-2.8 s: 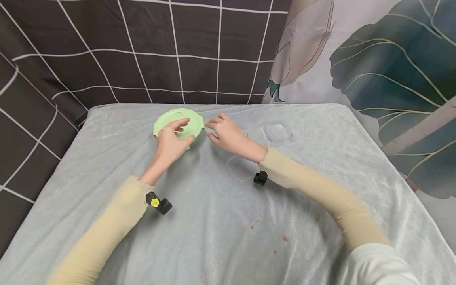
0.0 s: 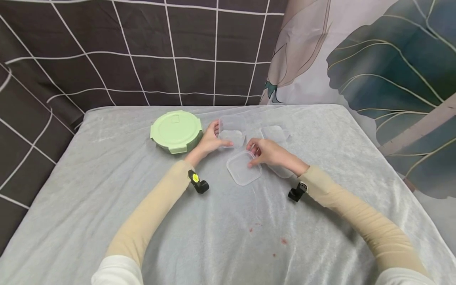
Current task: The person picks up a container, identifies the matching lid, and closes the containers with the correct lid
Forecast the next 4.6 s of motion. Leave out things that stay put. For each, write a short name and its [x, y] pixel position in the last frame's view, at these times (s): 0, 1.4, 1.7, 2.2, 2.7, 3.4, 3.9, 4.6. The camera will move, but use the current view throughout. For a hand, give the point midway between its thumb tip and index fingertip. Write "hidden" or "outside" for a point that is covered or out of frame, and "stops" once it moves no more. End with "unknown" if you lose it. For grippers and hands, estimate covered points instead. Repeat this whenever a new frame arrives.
clear square plastic lid: [244, 168] [247, 132] [244, 123] [237, 120] [235, 121] [232, 125] stops
right hand: [252, 159] [263, 128] [263, 120] [256, 117] [252, 124] [251, 130] [237, 119] [231, 122]

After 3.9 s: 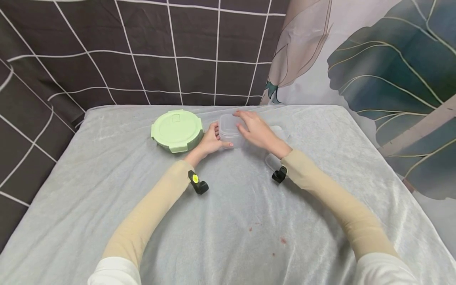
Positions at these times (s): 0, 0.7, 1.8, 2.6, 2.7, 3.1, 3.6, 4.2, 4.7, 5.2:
left hand: [229, 132] [229, 132] [229, 132] [229, 131] [229, 131] [227, 133] [228, 144] [242, 156] [263, 150] [270, 137]
right hand: [238, 119] [232, 122] [228, 123] [230, 124] [230, 125] [236, 127] [249, 132] [268, 139] [280, 147] [285, 153]

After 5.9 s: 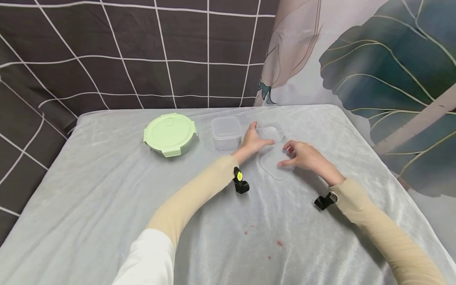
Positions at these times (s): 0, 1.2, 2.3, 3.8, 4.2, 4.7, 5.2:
clear square plastic lid: [277, 163] [278, 164] [280, 132] [269, 130] stops
right hand: [285, 158] [289, 157] [298, 129] [276, 138] [275, 138] [269, 128] [264, 128]

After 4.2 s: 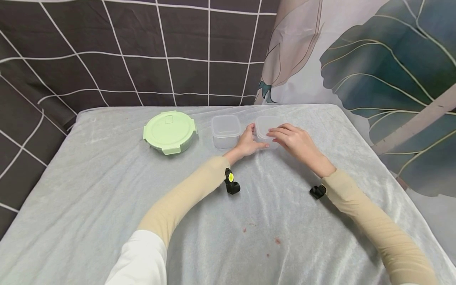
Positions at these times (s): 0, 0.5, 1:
right hand: [275, 137] [269, 127] [264, 127]

